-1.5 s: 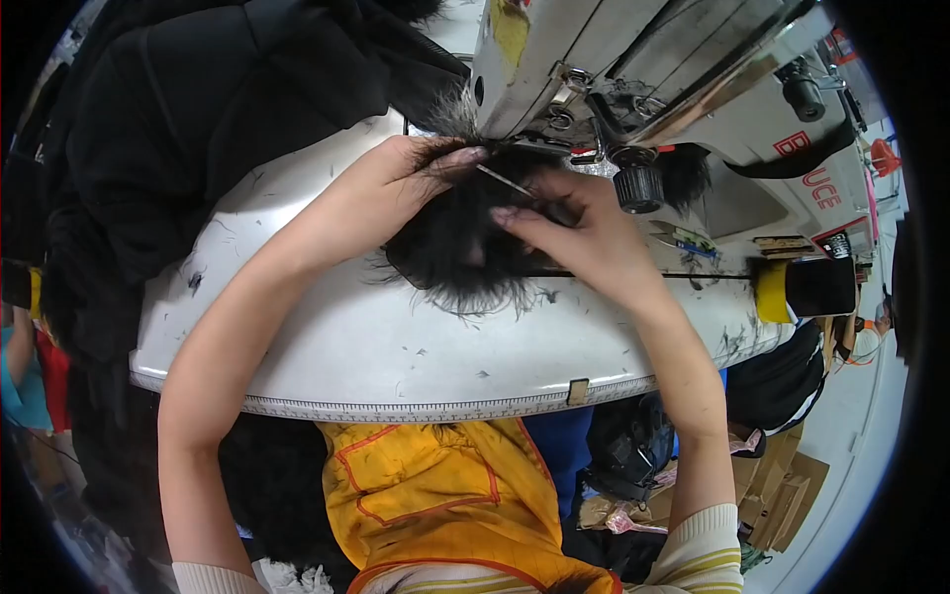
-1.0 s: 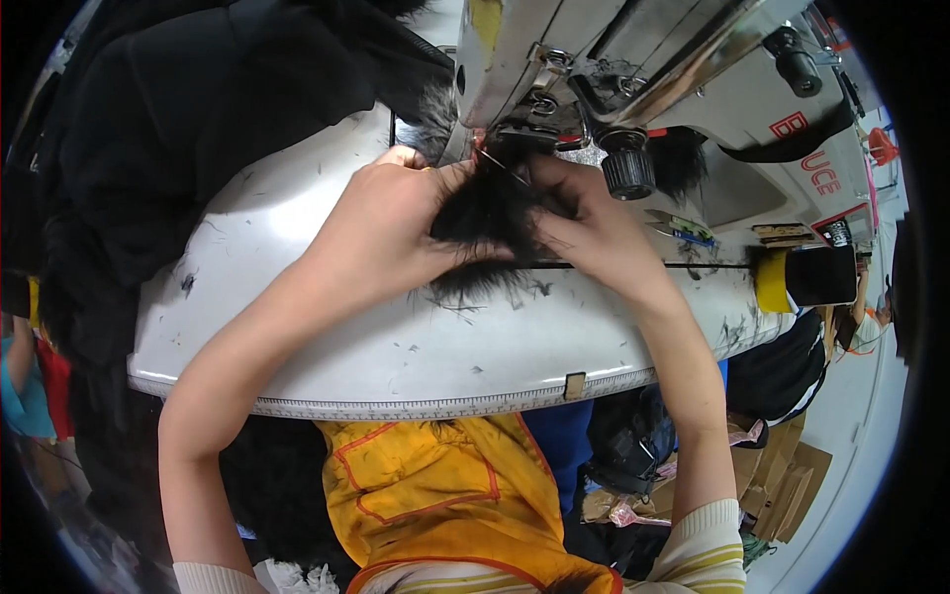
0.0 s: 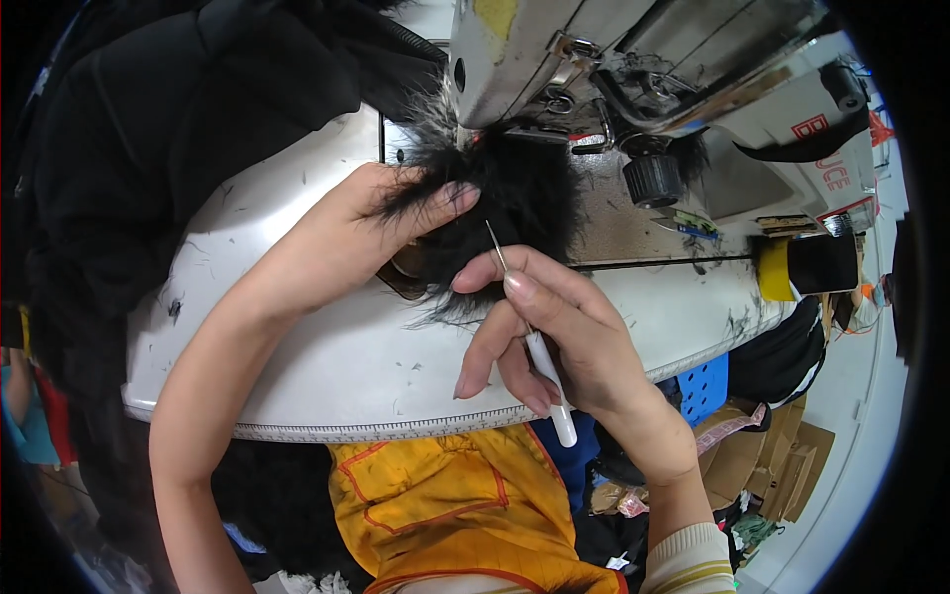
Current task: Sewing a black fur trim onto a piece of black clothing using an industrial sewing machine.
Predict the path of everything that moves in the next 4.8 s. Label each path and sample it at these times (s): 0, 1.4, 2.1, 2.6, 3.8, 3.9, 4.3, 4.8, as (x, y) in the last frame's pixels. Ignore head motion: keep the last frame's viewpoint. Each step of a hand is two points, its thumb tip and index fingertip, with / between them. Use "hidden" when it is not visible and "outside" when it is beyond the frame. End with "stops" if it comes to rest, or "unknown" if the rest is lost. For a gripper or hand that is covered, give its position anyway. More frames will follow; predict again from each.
black fur trim: (497, 205) (497, 203) (477, 222) (475, 223) (477, 226) (476, 223) (480, 228) (487, 224)
white-handled awl: (534, 339) (493, 266) (542, 206) (565, 202) (501, 204) (505, 214) (529, 229) (551, 232)
left hand: (472, 200)/(480, 179) (473, 195)/(469, 216) (467, 194)/(470, 210) (464, 189)/(465, 201) (433, 230)/(441, 213) (463, 238)/(450, 196) (444, 216)/(445, 198) (442, 219)/(429, 239)
right hand: (523, 266)/(459, 285) (500, 277)/(456, 283) (490, 250)/(516, 232) (505, 233)/(510, 216) (509, 229)/(480, 185) (510, 230)/(490, 195) (513, 234)/(512, 212) (510, 236)/(501, 191)

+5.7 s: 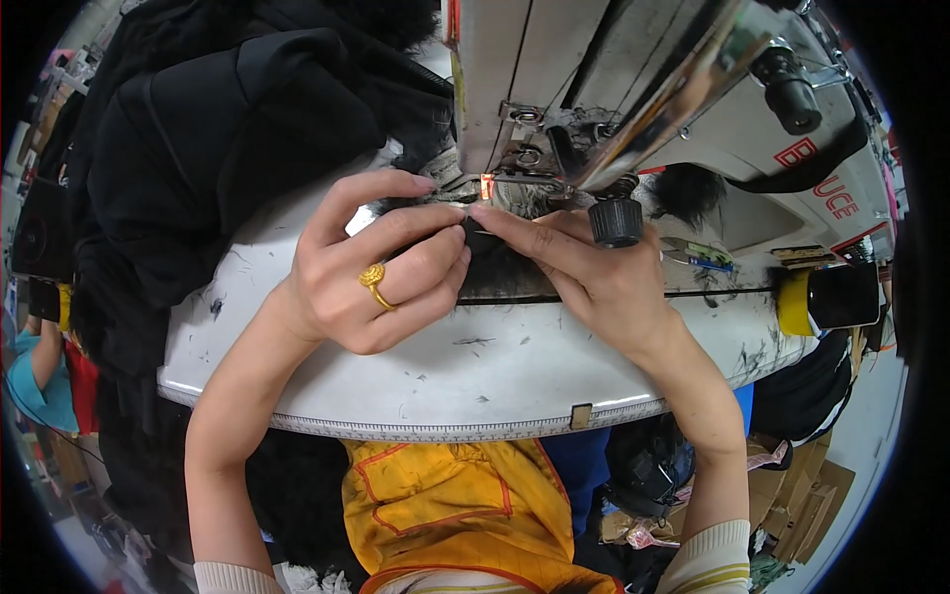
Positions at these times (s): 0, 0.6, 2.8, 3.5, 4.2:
black fur trim: (494, 260) (496, 259) (522, 234) (500, 243) (494, 253)
white-handled awl: (519, 247) (499, 235) hidden hidden hidden
left hand: (443, 261)/(439, 261) (443, 264)/(443, 262) (460, 267)/(469, 244) (471, 243)/(482, 220) (446, 248)/(458, 217)

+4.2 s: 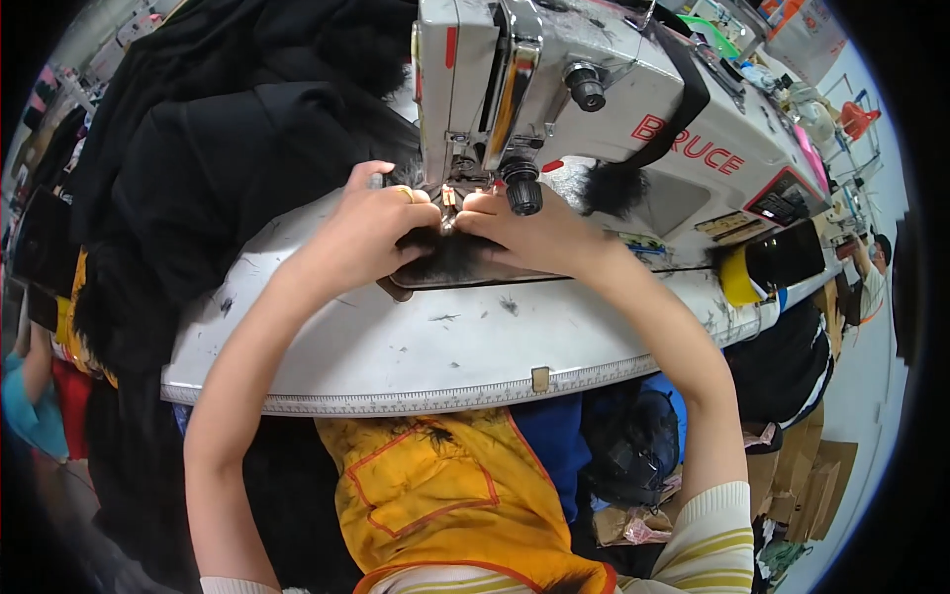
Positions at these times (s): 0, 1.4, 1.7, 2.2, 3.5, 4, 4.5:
black fur trim: (453, 255) (460, 250) (454, 250) (452, 246) (450, 247) (460, 251) (470, 266)
left hand: (415, 254)/(424, 229) (403, 242)/(437, 224) (402, 244)/(438, 220) (399, 234)/(436, 213) (416, 248)/(432, 227) (438, 246)/(450, 223) (421, 268)/(440, 251)
right hand: (482, 253)/(465, 223) (510, 256)/(507, 245) (515, 240)/(494, 231) (511, 237)/(518, 238) (498, 254)/(483, 234) (487, 255)/(478, 233) (496, 264)/(470, 246)

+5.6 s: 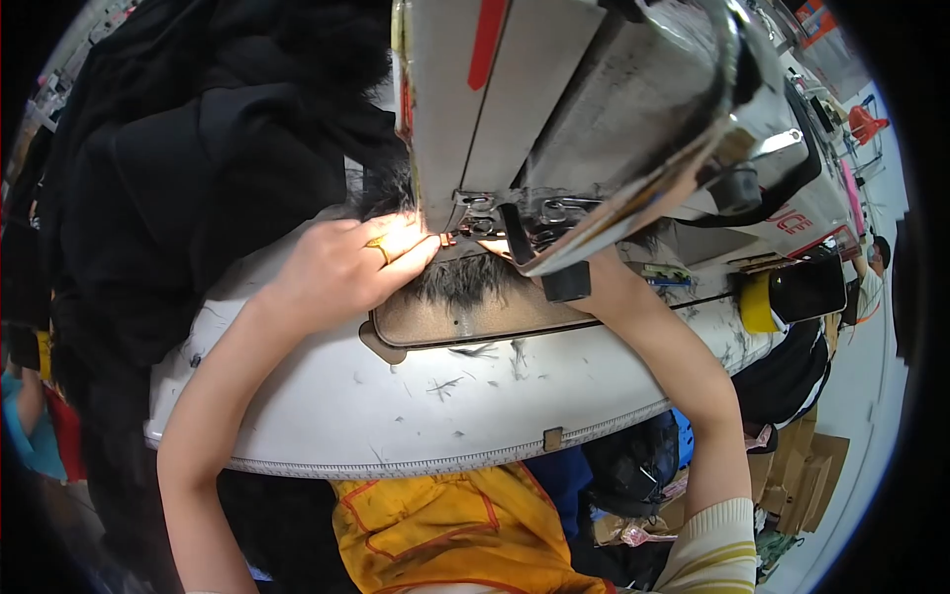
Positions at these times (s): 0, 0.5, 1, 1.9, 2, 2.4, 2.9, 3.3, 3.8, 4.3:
black fur trim: (463, 275) (438, 283) (458, 298) (450, 293) (450, 291) (450, 284) (452, 262) (456, 296) (456, 281) (455, 274)
left hand: (391, 263)/(431, 245) (365, 262)/(400, 245) (403, 302)/(421, 291) (389, 299)/(420, 265) (389, 293)/(424, 259) (390, 299)/(429, 255) (379, 273)/(424, 251) (400, 284)/(412, 277) (398, 294)/(433, 262) (384, 286)/(428, 250)
right hand: (518, 268)/(531, 270) (500, 284)/(489, 271) (511, 289)/(478, 281) (518, 289)/(506, 280) (526, 281)/(528, 284) (517, 278)/(484, 261) (531, 239)/(529, 229) (513, 281)/(487, 266) (506, 286)/(503, 279) (523, 269)/(482, 252)

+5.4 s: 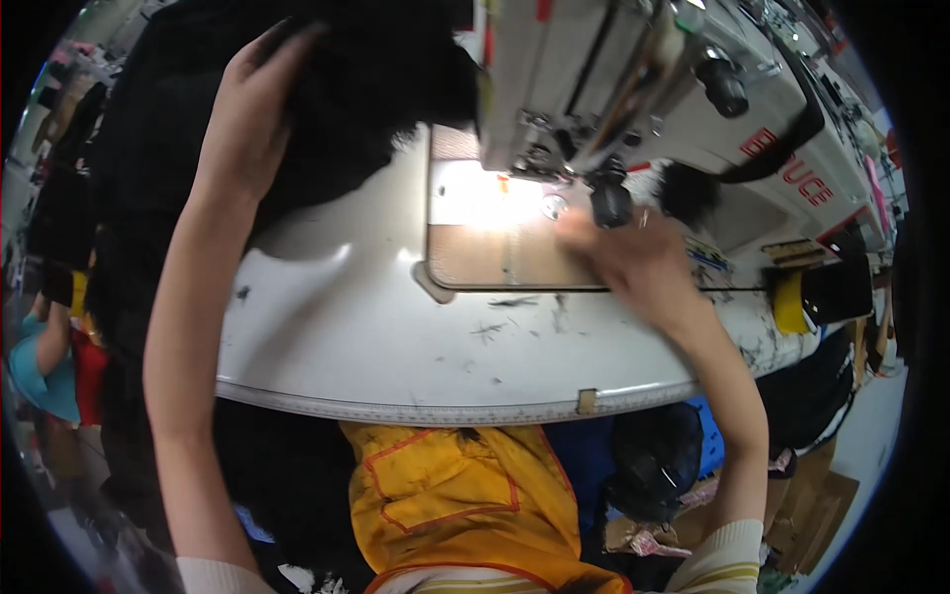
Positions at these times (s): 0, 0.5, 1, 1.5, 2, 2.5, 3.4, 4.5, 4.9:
black fur trim: (349, 104) (448, 387) (464, 364) (413, 359) (419, 364) (419, 363) (391, 374) (492, 398) (486, 379)
black garment: (304, 111) (194, 185) (202, 202) (194, 233) (188, 252) (180, 262) (178, 253) (203, 244) (224, 225)
left hand: (310, 31)/(327, 21) (416, 434)/(442, 362) (441, 422)/(455, 377) (436, 430)/(431, 416) (404, 430)/(384, 424) (370, 379)/(336, 323) (316, 361)/(337, 321) (478, 414)/(475, 362) (426, 398)/(431, 369)
right hand: (598, 252)/(572, 230) (488, 397)/(485, 348) (534, 380)/(510, 373) (553, 369)/(548, 359) (516, 401)/(497, 396) (513, 407)/(487, 406) (493, 415)/(465, 411) (529, 417)/(526, 379) (526, 389)/(526, 356)

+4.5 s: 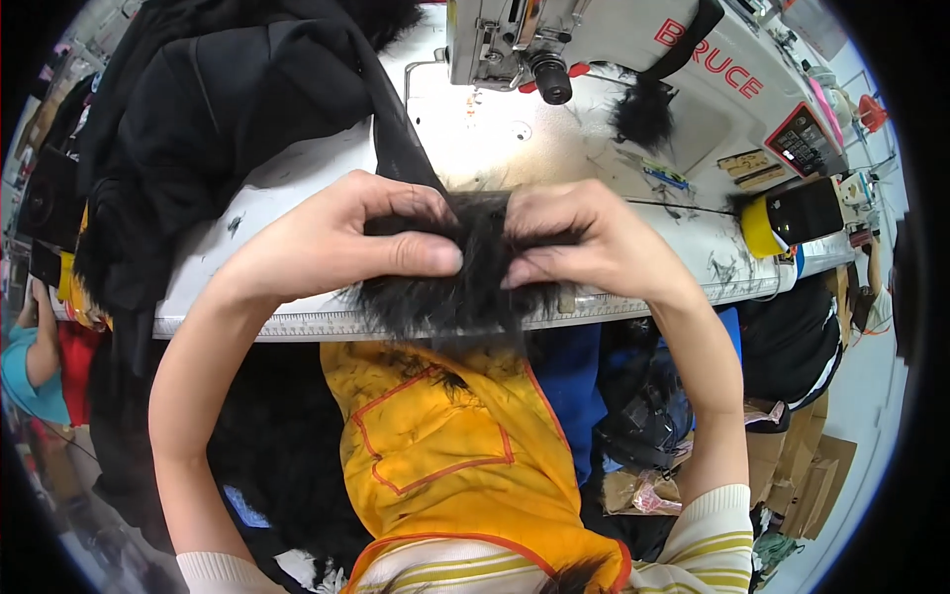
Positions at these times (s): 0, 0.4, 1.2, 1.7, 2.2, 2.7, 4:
black fur trim: (472, 270) (465, 252) (419, 138) (420, 55) (475, 148) (479, 151) hidden
black garment: (230, 111) (241, 113) (256, 84) (242, 75) (270, 64) (270, 64) (208, 124)
left hand: (459, 274)/(454, 241) (410, 280)/(413, 245) (396, 175)/(407, 161) (418, 101)/(437, 94) (429, 139)/(449, 125) (432, 143)/(443, 134) (118, 224)/(135, 186)
right hand: (509, 286)/(503, 258) (503, 260)/(499, 230) (542, 206)/(528, 183) (530, 161)/(535, 156) (524, 150)/(502, 142) (527, 166)/(520, 156) (432, 189)/(379, 143)

